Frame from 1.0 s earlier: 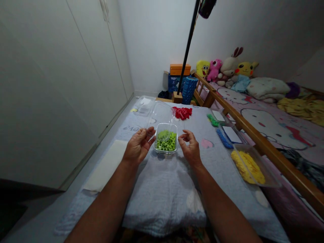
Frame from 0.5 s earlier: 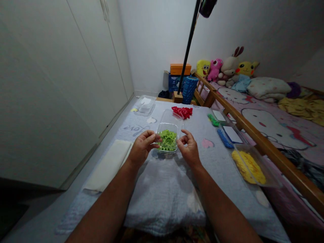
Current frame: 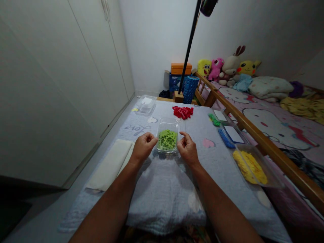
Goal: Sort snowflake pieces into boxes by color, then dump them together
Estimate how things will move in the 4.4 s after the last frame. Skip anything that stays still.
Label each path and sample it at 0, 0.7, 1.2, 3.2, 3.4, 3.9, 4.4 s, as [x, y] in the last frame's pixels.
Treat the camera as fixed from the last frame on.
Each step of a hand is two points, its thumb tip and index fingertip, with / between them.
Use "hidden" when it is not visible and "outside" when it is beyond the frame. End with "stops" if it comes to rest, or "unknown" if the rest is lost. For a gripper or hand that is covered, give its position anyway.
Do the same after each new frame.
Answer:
left hand: [157, 138]/[153, 143] [156, 141]/[154, 140] [159, 135]/[159, 137] stops

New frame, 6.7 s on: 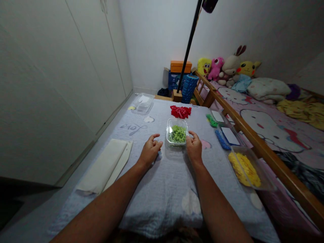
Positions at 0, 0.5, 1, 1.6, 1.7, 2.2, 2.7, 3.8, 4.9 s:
clear plastic box of light green pieces: [177, 133] [179, 132] [181, 133] [182, 133] [182, 133] [192, 131] [205, 133] [205, 127] [206, 131]
left hand: [163, 141]/[161, 136] [166, 152]/[168, 146] [167, 143]/[169, 138] stops
right hand: [187, 136]/[187, 133] [173, 141]/[178, 135] [178, 142]/[182, 136] [176, 141]/[185, 132] [176, 141]/[185, 131] [187, 138]/[194, 131] [201, 138]/[208, 133] [199, 128]/[204, 126] [202, 133]/[204, 131]

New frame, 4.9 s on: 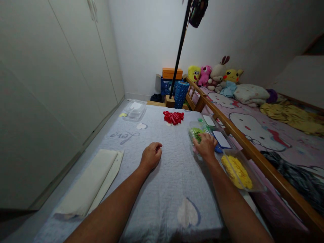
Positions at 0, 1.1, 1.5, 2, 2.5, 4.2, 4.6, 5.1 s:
pile of red snowflake pieces: [174, 117] [174, 117] [174, 117] [174, 117] [174, 117] [169, 122] [163, 132] [167, 136]
left hand: [160, 150]/[162, 147] [159, 150]/[162, 147] [159, 150]/[162, 147] [159, 150]/[162, 147] [156, 134]/[157, 131] [156, 130]/[155, 129] stops
right hand: [195, 138]/[197, 136] [198, 142]/[200, 139] [197, 141]/[200, 137] [173, 134]/[177, 131] [173, 135]/[175, 133] [168, 122]/[170, 120] [159, 133]/[160, 134] [165, 115]/[167, 114]

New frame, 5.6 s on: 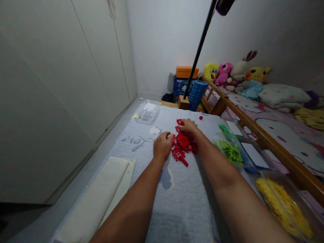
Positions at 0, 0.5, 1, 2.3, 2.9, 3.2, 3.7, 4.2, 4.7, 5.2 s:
pile of red snowflake pieces: [183, 142] [187, 150] [187, 150] [183, 158] [187, 160] stops
empty clear plastic box with hinged lid: [148, 113] [148, 113] [148, 113] [148, 113] [148, 113] [148, 113] [148, 113] [150, 112] [151, 116] [156, 137]
left hand: [171, 134]/[172, 136] [172, 135]/[172, 134] [173, 135]/[172, 134] [179, 141]/[180, 140] [182, 139]/[181, 142] [186, 142]/[184, 143] [158, 130]/[158, 122] [152, 127]/[153, 120] [154, 131]/[156, 124] [160, 162]/[165, 155]
right hand: [179, 127]/[181, 124] [189, 126]/[188, 127] [191, 121]/[194, 119] [189, 142]/[187, 143] [205, 156]/[200, 150] [202, 157]/[199, 152] stops

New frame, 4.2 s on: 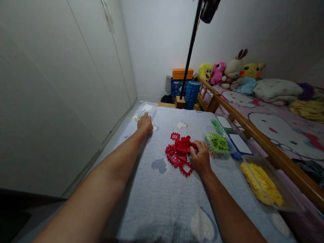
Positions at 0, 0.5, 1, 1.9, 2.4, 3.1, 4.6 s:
empty clear plastic box with hinged lid: [147, 112] [148, 115] [151, 131] [153, 141] [157, 145] stops
left hand: [150, 125]/[151, 119] [151, 128]/[153, 122] [156, 152]/[160, 147] [161, 152]/[160, 149] [165, 160]/[156, 148] [166, 161]/[158, 149] [166, 159]/[159, 149]
right hand: [191, 147]/[189, 144] [191, 147]/[189, 145] [191, 147]/[189, 145] [187, 148]/[185, 144] [173, 137]/[174, 131] [170, 134]/[170, 132] [170, 131]/[169, 135]

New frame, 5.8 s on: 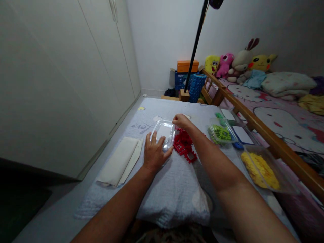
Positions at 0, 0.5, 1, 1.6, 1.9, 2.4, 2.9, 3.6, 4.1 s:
left hand: [171, 147]/[164, 139] [171, 148]/[165, 139] [171, 146]/[164, 138] [170, 144]/[163, 135] [168, 139]/[162, 133] [138, 122]/[147, 128] [145, 133]/[138, 125] [148, 130]/[142, 123] [158, 134]/[158, 130]
right hand: [175, 124]/[174, 126] [175, 125]/[176, 125] [176, 129]/[174, 123] [174, 135]/[174, 125] [169, 145]/[168, 140] [170, 148]/[167, 145] [171, 146]/[167, 144] [170, 145]/[167, 143] [193, 135]/[189, 133]

